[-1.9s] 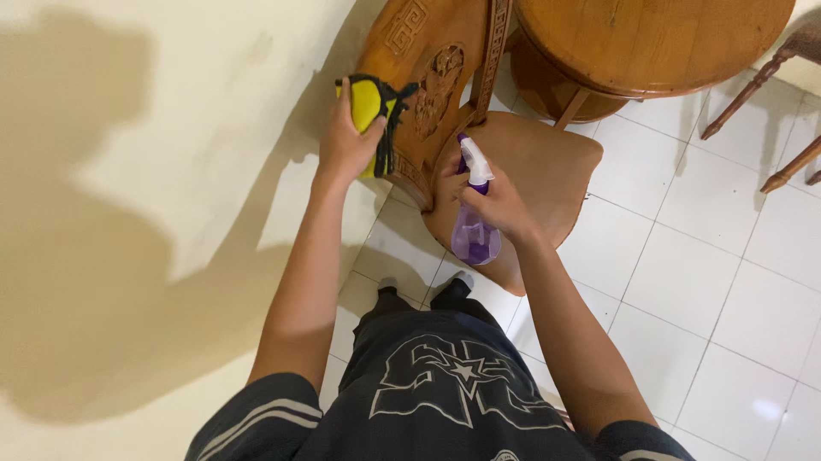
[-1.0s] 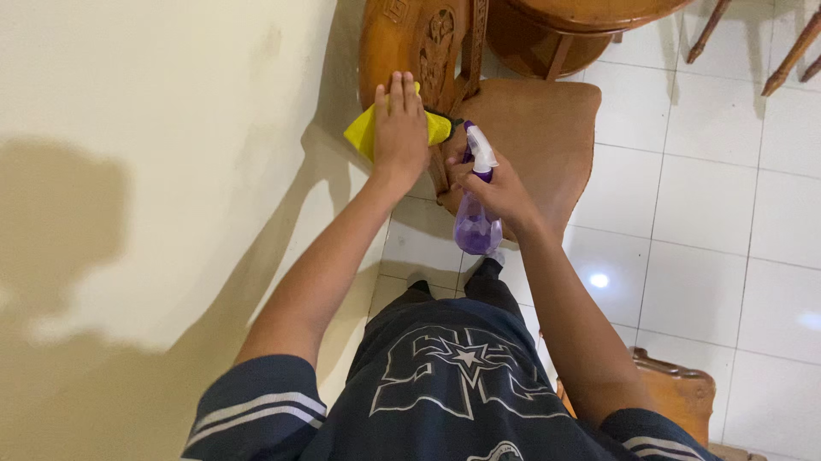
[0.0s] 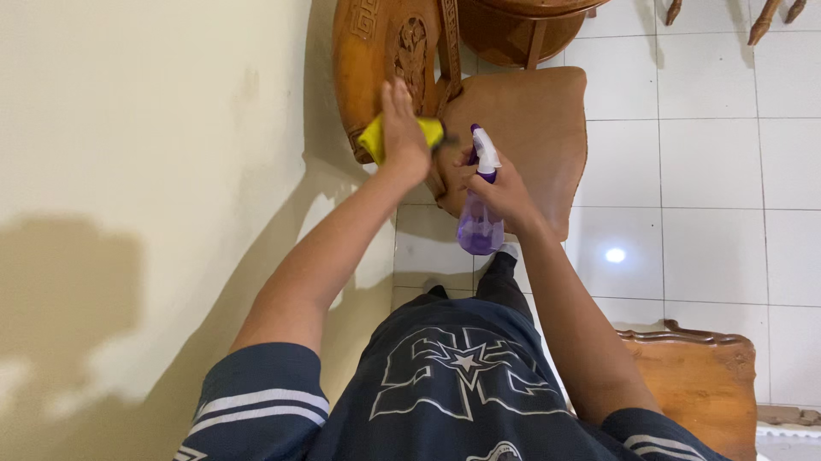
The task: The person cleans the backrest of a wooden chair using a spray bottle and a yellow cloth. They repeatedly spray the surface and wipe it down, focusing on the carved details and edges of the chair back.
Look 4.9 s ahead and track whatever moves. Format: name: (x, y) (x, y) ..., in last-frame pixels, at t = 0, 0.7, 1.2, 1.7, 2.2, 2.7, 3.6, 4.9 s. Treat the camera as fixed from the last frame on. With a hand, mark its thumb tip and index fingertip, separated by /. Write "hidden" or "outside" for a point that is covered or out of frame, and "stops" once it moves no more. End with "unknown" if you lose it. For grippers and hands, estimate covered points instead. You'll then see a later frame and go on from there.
yellow and black cloth: (398, 136) (379, 84) (344, 46) (354, 55) (368, 29) (392, 43) (395, 89) (376, 156)
purple spray bottle: (481, 201) (482, 192) (510, 163) (492, 145) (487, 146) (466, 132) (467, 162) (444, 165)
left hand: (414, 152)/(409, 98) (398, 94)/(376, 21) (353, 20)/outside (362, 58)/outside (377, 3)/outside (404, 39)/outside (413, 96)/(419, 58) (400, 184)/(389, 143)
right hand: (468, 179)/(466, 154) (472, 170)/(468, 146) (496, 143)/(489, 120) (478, 129)/(468, 105) (466, 125)/(458, 111) (443, 106)/(439, 87) (449, 139)/(440, 131) (430, 141)/(416, 133)

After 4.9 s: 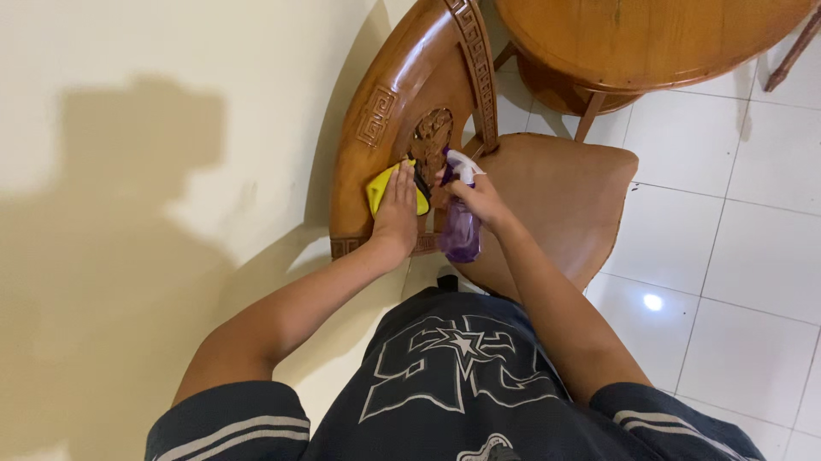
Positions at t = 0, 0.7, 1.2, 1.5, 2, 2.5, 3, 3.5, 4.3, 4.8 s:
yellow and black cloth: (395, 191) (412, 147) (411, 157) (415, 147) (417, 163) (421, 149) (467, 144) (468, 146) (480, 147) (505, 168)
purple spray bottle: (460, 213) (489, 223) (491, 224) (488, 223) (492, 216) (492, 221) (468, 217) (460, 216) (443, 208) (472, 243)
left hand: (413, 222)/(410, 180) (416, 166)/(427, 130) (410, 181)/(422, 143) (421, 163)/(431, 126) (424, 177)/(432, 143) (432, 158)/(437, 126) (454, 165)/(464, 122) (440, 162)/(447, 126) (448, 197)/(434, 154) (485, 215)/(485, 195)
right hand: (451, 187)/(440, 174) (483, 194)/(478, 182) (487, 196)/(480, 182) (484, 198)/(475, 186) (475, 193)/(480, 178) (475, 200)/(477, 182) (462, 192)/(464, 175) (455, 192)/(456, 176) (473, 188)/(469, 164) (508, 176)/(503, 154)

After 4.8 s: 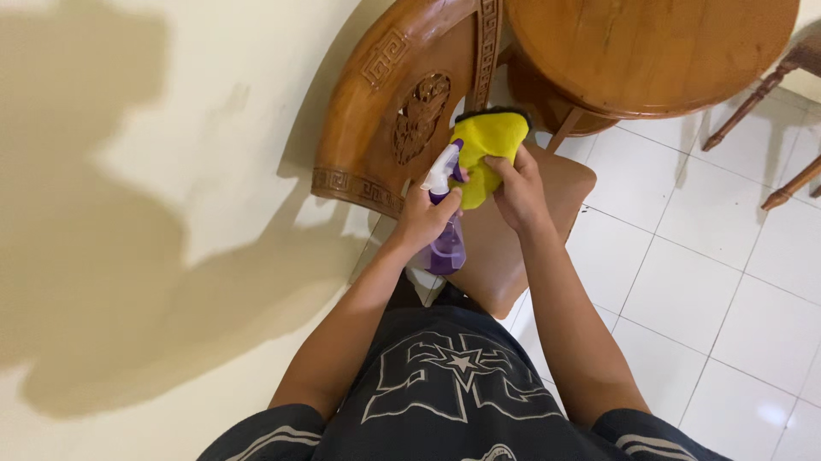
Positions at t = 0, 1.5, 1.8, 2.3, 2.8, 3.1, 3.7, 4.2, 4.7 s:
yellow and black cloth: (488, 150) (439, 128) (444, 114) (427, 113) (425, 126) (438, 112) (425, 132) (436, 117) (443, 108)
purple spray bottle: (443, 218) (431, 222) (430, 205) (402, 204) (377, 206) (379, 203) (388, 195) stops
left hand: (460, 191)/(464, 172) (442, 192)/(428, 179) (443, 193)/(424, 173) (431, 190)/(418, 171) (392, 190)/(399, 156) (387, 180)/(396, 152) (398, 169)/(393, 158) stops
right hand: (489, 157)/(488, 137) (426, 154)/(446, 120) (427, 136)/(443, 106) (413, 125)/(435, 91) (412, 147)/(432, 116) (422, 128)/(444, 98) (405, 154)/(433, 119) (425, 132)/(453, 110) (431, 122)/(453, 97)

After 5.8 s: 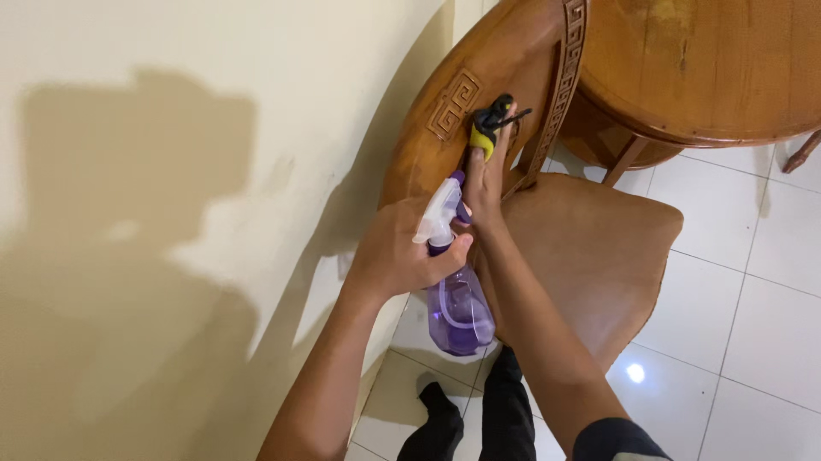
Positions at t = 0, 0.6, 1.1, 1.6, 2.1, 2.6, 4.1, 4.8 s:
yellow and black cloth: (489, 128) (475, 147) (489, 125) (488, 135) (501, 124) (491, 129) (493, 213) (517, 176)
purple spray bottle: (454, 274) (457, 271) (457, 272) (462, 265) (468, 261) (466, 263) (436, 302) (435, 297)
left hand: (465, 240)/(458, 216) (468, 239)/(458, 215) (469, 239)/(459, 216) (471, 232)/(464, 212) (476, 228)/(468, 203) (478, 232)/(469, 203) (467, 261)/(476, 252) (460, 259)/(438, 226)
right hand: (476, 148)/(507, 110) (461, 165)/(495, 126) (474, 149)/(498, 113) (476, 159)/(514, 120) (486, 144)/(522, 109) (482, 151)/(512, 113) (528, 211)/(490, 205) (533, 168)/(515, 160)

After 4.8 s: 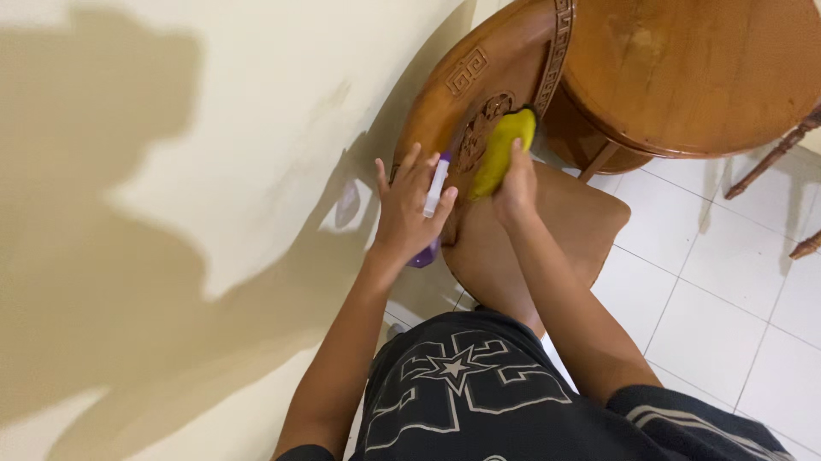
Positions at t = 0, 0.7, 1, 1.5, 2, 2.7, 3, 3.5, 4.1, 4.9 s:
yellow and black cloth: (504, 150) (456, 155) (455, 155) (455, 168) (455, 164) (458, 166) (460, 156) (461, 168) (458, 159) (459, 150)
right hand: (517, 142)/(505, 138) (451, 166)/(455, 149) (452, 169)/(453, 151) (447, 176)/(451, 160) (455, 170)/(456, 165) (450, 182)/(449, 164) (449, 181)/(456, 159) (450, 182)/(455, 166) (458, 170)/(460, 159) (456, 155)/(458, 148)

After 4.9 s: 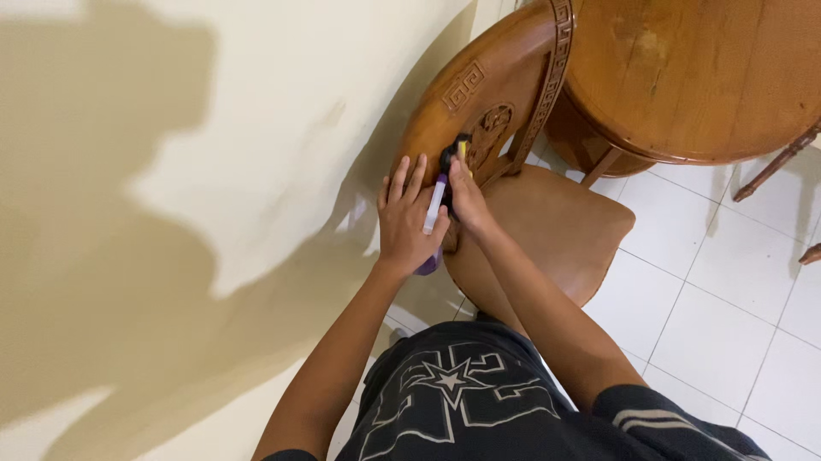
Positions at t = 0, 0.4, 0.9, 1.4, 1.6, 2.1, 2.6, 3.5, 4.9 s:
yellow and black cloth: (457, 155) (456, 158) (456, 156) (459, 147) (459, 145) (456, 159) (459, 149) (460, 145) (449, 99)
purple spray bottle: (430, 230) (431, 230) (428, 230) (428, 229) (429, 228) (430, 234) (431, 234) (436, 235) (420, 247)
left hand: (443, 208)/(435, 189) (442, 208)/(436, 189) (440, 208)/(435, 185) (438, 204)/(436, 189) (437, 205)/(436, 189) (438, 206)/(437, 194) (439, 206)/(437, 196) (440, 205)/(438, 198) (432, 200)/(426, 174)
right hand: (454, 162)/(456, 152) (453, 168)/(457, 153) (457, 154)/(470, 136) (464, 134)/(476, 115) (458, 142)/(470, 123) (445, 162)/(454, 140) (452, 177)/(456, 129) (451, 173)/(462, 127) (429, 132)/(422, 97)

